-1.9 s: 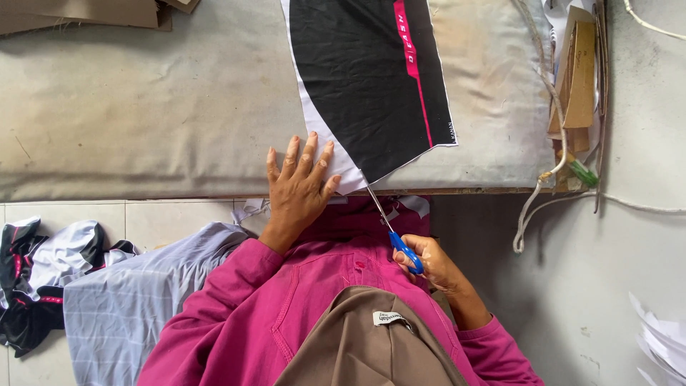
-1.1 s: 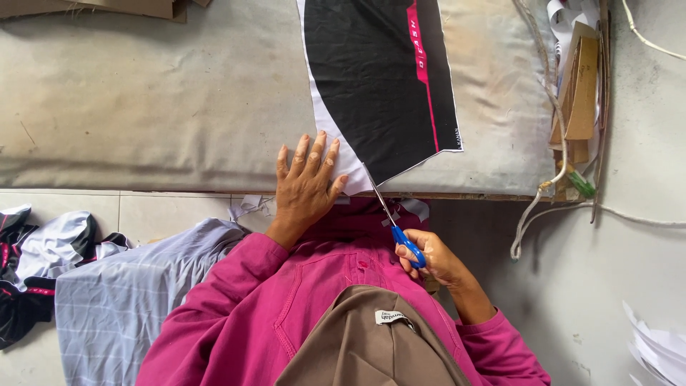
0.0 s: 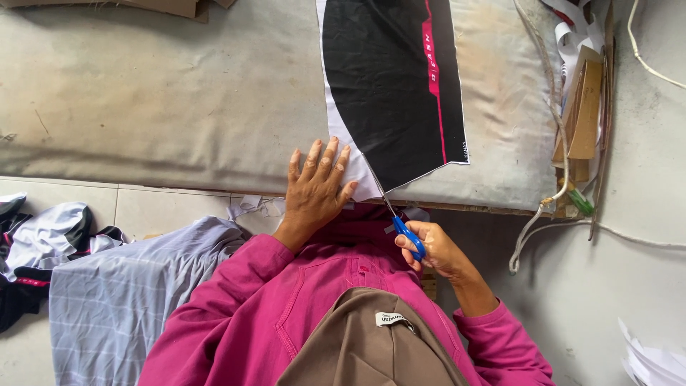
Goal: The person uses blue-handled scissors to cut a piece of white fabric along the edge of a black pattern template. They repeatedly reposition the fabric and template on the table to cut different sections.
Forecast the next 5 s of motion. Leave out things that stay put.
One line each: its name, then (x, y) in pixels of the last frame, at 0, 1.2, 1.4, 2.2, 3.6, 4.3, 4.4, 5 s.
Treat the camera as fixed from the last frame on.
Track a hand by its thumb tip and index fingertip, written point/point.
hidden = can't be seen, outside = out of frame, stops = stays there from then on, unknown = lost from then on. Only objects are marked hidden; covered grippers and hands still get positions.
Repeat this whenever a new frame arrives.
blue-handled scissors: (398, 221) (390, 201) (386, 194) (376, 178) (357, 150) (350, 139) (349, 136) (344, 126)
left hand: (356, 181)/(350, 148) (355, 179)/(347, 146) (355, 178)/(347, 145) (342, 138)/(328, 104) (342, 136)/(328, 100) (340, 138)/(328, 102) stops
right hand: (395, 239)/(402, 247) (387, 216)/(395, 226) (386, 208)/(390, 219) (373, 195)/(383, 207) (353, 167)/(359, 179) (350, 152)/(351, 167) (348, 150)/(349, 165) (343, 138)/(344, 155)

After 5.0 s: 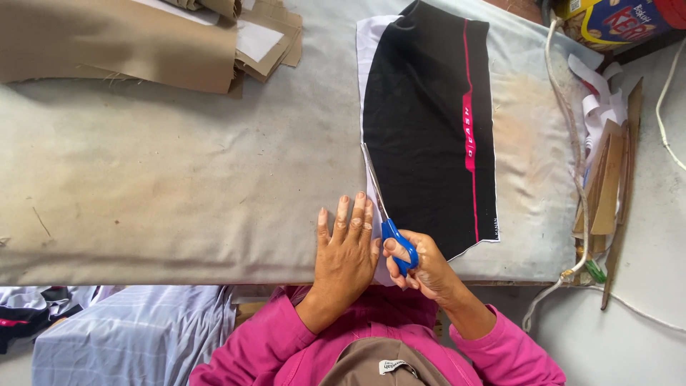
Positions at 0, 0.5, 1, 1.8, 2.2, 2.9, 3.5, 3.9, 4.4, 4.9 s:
blue-handled scissors: (387, 223) (428, 215) (550, 182) (551, 188) stops
black fabric panel with pink stripe: (428, 134) (428, 134) (428, 134) (409, 184) (340, 174) (415, 112) (411, 169) (391, 165) (407, 157) (422, 153)
white fabric offcut: (375, 241) (387, 254) (349, 321) hidden hidden hidden hidden hidden hidden hidden
left hand: (378, 239)/(373, 202) (368, 240)/(373, 210) (379, 294)/(361, 292) (413, 308)/(404, 312) (268, 237)/(242, 219) (432, 199)/(445, 179) (387, 258)/(384, 253) (400, 48)/(390, 48) outside (404, 48)/outside
right hand: (386, 238)/(384, 253) (432, 238)/(429, 244) (547, 206)/(559, 203) (472, 230)/(478, 216) (457, 123)/(461, 129) (494, 158)/(495, 161) (491, 225)/(505, 203) (485, 212)/(499, 209) (488, 180)/(489, 181) (499, 169)/(505, 154)

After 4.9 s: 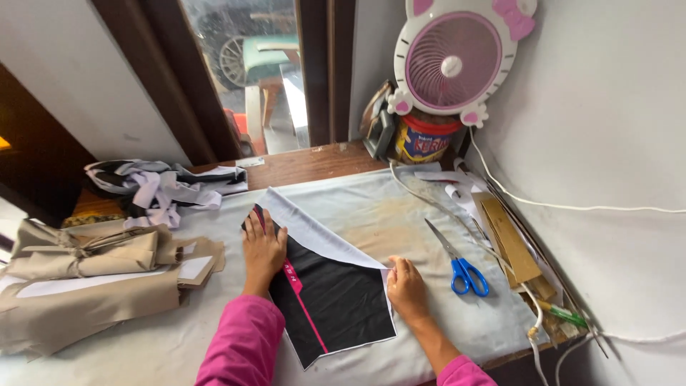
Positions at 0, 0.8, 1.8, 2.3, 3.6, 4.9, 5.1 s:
blue-handled scissors: (458, 263) (459, 258) (435, 338) (414, 316) outside stops
black fabric panel with pink stripe: (327, 287) (321, 290) (327, 286) (326, 278) (316, 270) stops
left hand: (286, 231)/(266, 210) outside/(330, 367) (331, 317)/(331, 312) (343, 280)/(343, 263) (370, 339)/(365, 312) stops
right hand: (394, 272)/(390, 259) (432, 281)/(448, 266) (441, 361)/(434, 364) (423, 343)/(436, 338) outside outside outside

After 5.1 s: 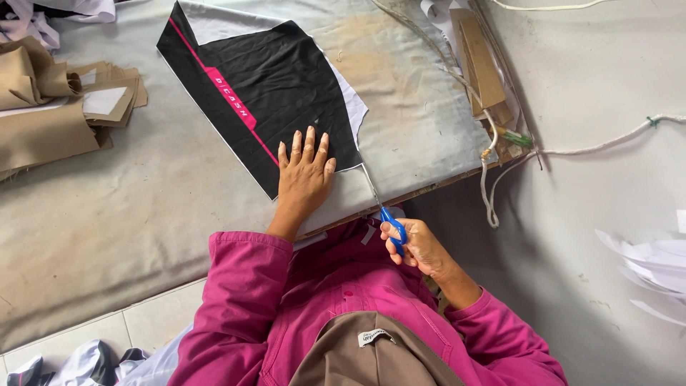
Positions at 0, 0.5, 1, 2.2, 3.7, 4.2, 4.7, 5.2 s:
blue-handled scissors: (384, 212) (380, 201) (380, 206) (371, 188) (364, 163) (362, 152) (361, 141) (357, 130)
right hand: (382, 222)/(383, 237) (378, 205)/(377, 224) (376, 213)/(377, 230) (367, 194)/(369, 213) (358, 168)/(360, 190) (358, 157)/(362, 179) (357, 146)/(361, 169) (352, 134)/(357, 158)

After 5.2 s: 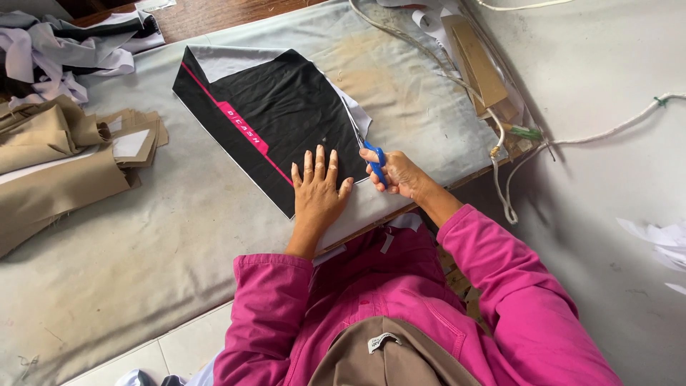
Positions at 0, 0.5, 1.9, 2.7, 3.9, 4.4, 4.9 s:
blue-handled scissors: (364, 145) (367, 137) (363, 115) (391, 79) (406, 71) stops
black fabric panel with pink stripe: (274, 120) (274, 120) (274, 120) (280, 126) (212, 325) outside outside
left hand: (350, 179)/(335, 153) (351, 179)/(336, 152) (352, 179)/(337, 152) (350, 181)/(341, 162) (210, 372)/(216, 362) (95, 329)/(96, 329) (172, 85)/(165, 71)
right hand: (360, 149)/(367, 171) (363, 141)/(370, 162) (355, 122)/(367, 138) (380, 88)/(381, 97) (359, 143)/(363, 126) stops

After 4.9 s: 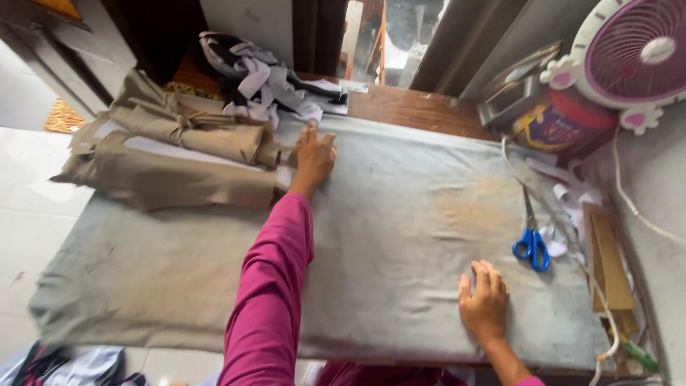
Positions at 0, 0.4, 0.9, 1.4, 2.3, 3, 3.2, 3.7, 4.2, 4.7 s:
long black and white printed fabric: (281, 94) (332, 113) (452, 258) (440, 363) (650, 304) (481, 273) (475, 273) (592, 321) (547, 353) (456, 232)
left hand: (332, 148)/(333, 136) (387, 182)/(391, 182) (390, 328)/(393, 309) outside/(381, 370) (317, 68)/(264, 32) (371, 343)/(370, 316) (371, 346)/(370, 317) (387, 336)/(384, 313) (396, 377)/(403, 367) (348, 324)/(345, 310)
right hand: (465, 278)/(474, 264) (461, 277)/(479, 258) (436, 308)/(436, 297) outside outside (480, 361)/(485, 357) (481, 341)/(490, 345) outside/(519, 379) outside (445, 223)/(444, 231)

